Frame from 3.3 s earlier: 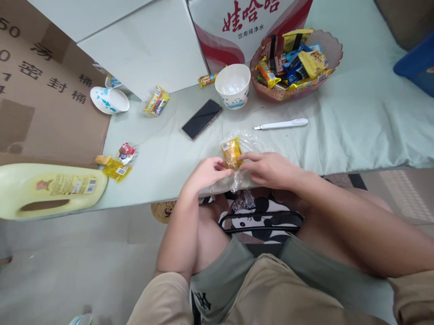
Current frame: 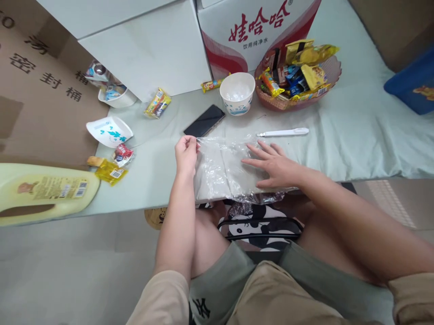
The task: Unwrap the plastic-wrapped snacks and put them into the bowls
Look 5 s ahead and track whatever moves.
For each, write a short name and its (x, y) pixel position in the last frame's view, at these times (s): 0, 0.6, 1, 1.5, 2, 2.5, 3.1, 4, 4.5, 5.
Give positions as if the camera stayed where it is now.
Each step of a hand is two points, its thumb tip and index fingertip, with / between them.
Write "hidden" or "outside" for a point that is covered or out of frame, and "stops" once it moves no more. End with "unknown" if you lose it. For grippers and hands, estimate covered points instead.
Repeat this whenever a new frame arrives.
clear plastic wrap: (227, 168) (229, 165) (227, 161) (235, 151) (240, 153) (248, 148) (234, 152) (231, 153) (232, 152) (237, 171)
left hand: (195, 136)/(195, 141) (202, 142)/(200, 140) (212, 149)/(215, 149) (215, 152)/(218, 151) (223, 160)/(225, 161) (237, 160)/(236, 153) (197, 143)/(198, 151) (198, 147)/(199, 156) (198, 151)/(192, 149) (215, 159)/(210, 143)
right hand: (257, 183)/(241, 161) (252, 167)/(243, 154) (247, 194)/(236, 191) (260, 142)/(260, 134) (263, 134)/(268, 138) (270, 127)/(275, 132) (259, 160)/(253, 138) (259, 139)/(261, 130) (260, 145)/(252, 128) (256, 176)/(247, 145)

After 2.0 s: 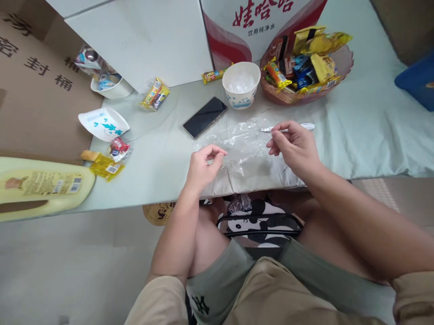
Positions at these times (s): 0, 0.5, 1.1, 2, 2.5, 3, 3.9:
clear plastic wrap: (243, 149) (251, 144) (237, 148) (232, 149) (233, 147) (239, 168) (244, 156)
left hand: (225, 156)/(227, 158) (240, 157)/(239, 149) (198, 138)/(198, 146) (198, 142)/(200, 151) (198, 146)/(192, 144) (216, 155)/(211, 138) (229, 144)/(223, 142)
right hand: (268, 129)/(272, 134) (275, 122)/(280, 127) (264, 157)/(258, 133) (263, 135)/(265, 125) (263, 141)/(255, 124) (259, 173)/(250, 141) (250, 156)/(254, 161)

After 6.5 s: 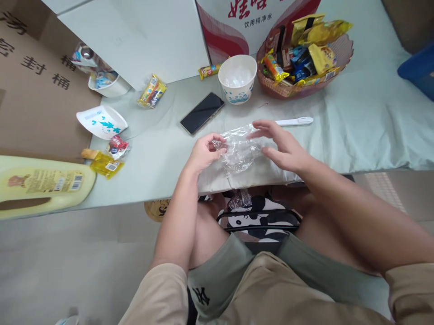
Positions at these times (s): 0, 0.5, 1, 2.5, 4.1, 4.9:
clear plastic wrap: (238, 148) (235, 150) (237, 143) (253, 115) hidden hidden
left hand: (228, 151)/(224, 144) (220, 147)/(211, 131) (229, 144)/(228, 139) (255, 125)/(244, 118) (242, 84)/(245, 75) (126, 161)/(126, 149)
right hand: (259, 150)/(246, 130) (247, 151)/(251, 123) (248, 142)/(251, 133) (253, 129)/(258, 130) (253, 117)/(253, 123) (222, 150)/(223, 154)

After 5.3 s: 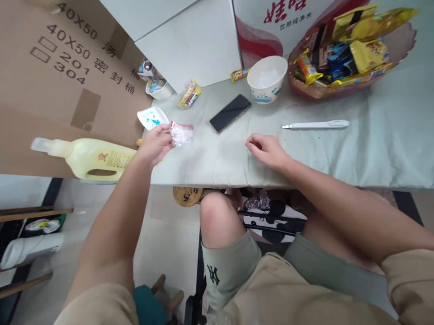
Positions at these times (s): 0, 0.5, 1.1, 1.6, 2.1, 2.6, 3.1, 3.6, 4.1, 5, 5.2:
red and white snack packet: (180, 134) (297, 124) (273, 134) (264, 135) (264, 133) (272, 145) (265, 139) (269, 142) (273, 155) (267, 156) (261, 142)
clear plastic wrap: (182, 135) (299, 124) (273, 134) (264, 134) (264, 133) (266, 139) (263, 135) (265, 141) (263, 158) (261, 157) (263, 144)
white craft knife: (317, 125) (317, 125) (310, 121) (286, 134) (321, 124) (332, 125) stops
left hand: (179, 138)/(176, 131) (277, 133)/(271, 123) (265, 141)/(257, 126) (265, 146)/(254, 120) (264, 142)/(261, 133) (244, 123)/(243, 126) (224, 125)/(223, 126) (242, 133)/(235, 129) (236, 133)/(232, 131) (246, 145)/(243, 145) (238, 130)/(234, 131)
right hand: (248, 147)/(247, 147) (288, 125)/(293, 114) (316, 122)/(313, 121) (299, 136)/(290, 137) (320, 128)/(313, 120) (285, 145)/(277, 140) (319, 121)/(309, 116) (294, 134)/(292, 136) (289, 167)/(281, 148) (297, 169)/(280, 175) (300, 160)/(271, 156)

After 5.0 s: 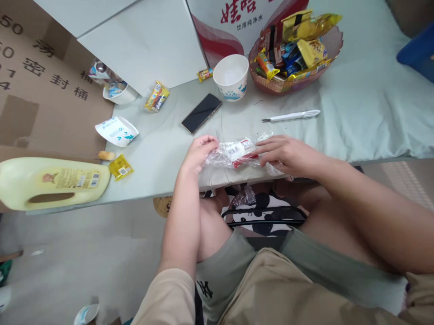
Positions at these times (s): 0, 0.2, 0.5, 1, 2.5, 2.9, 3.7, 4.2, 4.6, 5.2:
red and white snack packet: (241, 152) (234, 138) (241, 149) (243, 149) (267, 49) stops
clear plastic wrap: (234, 153) (234, 139) (238, 151) (230, 149) (243, 150) (230, 152) (241, 154) (231, 150) (242, 132) (240, 128)
left hand: (221, 144)/(218, 145) (211, 130)/(207, 131) (222, 141)/(217, 133) (217, 137)/(212, 141) (211, 124)/(212, 132) (205, 135)/(202, 123) (209, 159)/(210, 160) (200, 145)/(200, 142) (226, 179)/(223, 149) (211, 142)/(214, 146)
right hand: (271, 160)/(257, 168) (272, 152)/(245, 151) (262, 168)/(253, 165) (265, 157)/(244, 150) (259, 124)/(255, 120) (254, 168)/(236, 143) (267, 124)/(259, 116) (257, 181)/(232, 174) (268, 126)/(255, 129) (274, 112)/(269, 106)

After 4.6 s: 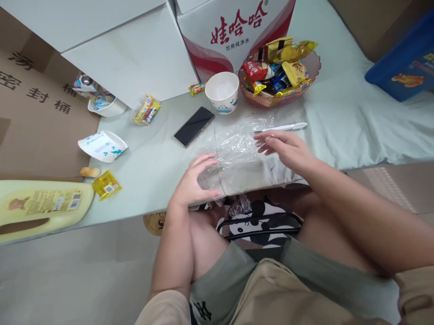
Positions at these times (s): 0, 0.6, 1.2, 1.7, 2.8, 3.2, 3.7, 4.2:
clear plastic wrap: (237, 146) (235, 143) (232, 142) (233, 144) (237, 182) (235, 151) (230, 162) (233, 165)
left hand: (224, 194)/(219, 163) (207, 156)/(210, 160) (201, 146)/(200, 153) (196, 144)/(198, 152) (224, 158)/(217, 146) (220, 147)/(228, 148) (212, 155)/(212, 156) (223, 158)/(207, 140)
right hand: (262, 140)/(250, 142) (267, 127)/(262, 121) (267, 123)/(271, 123) (267, 134)/(268, 119) (243, 176)/(237, 156) (246, 149)/(249, 147) (250, 152)/(243, 158) (243, 151)/(244, 130)

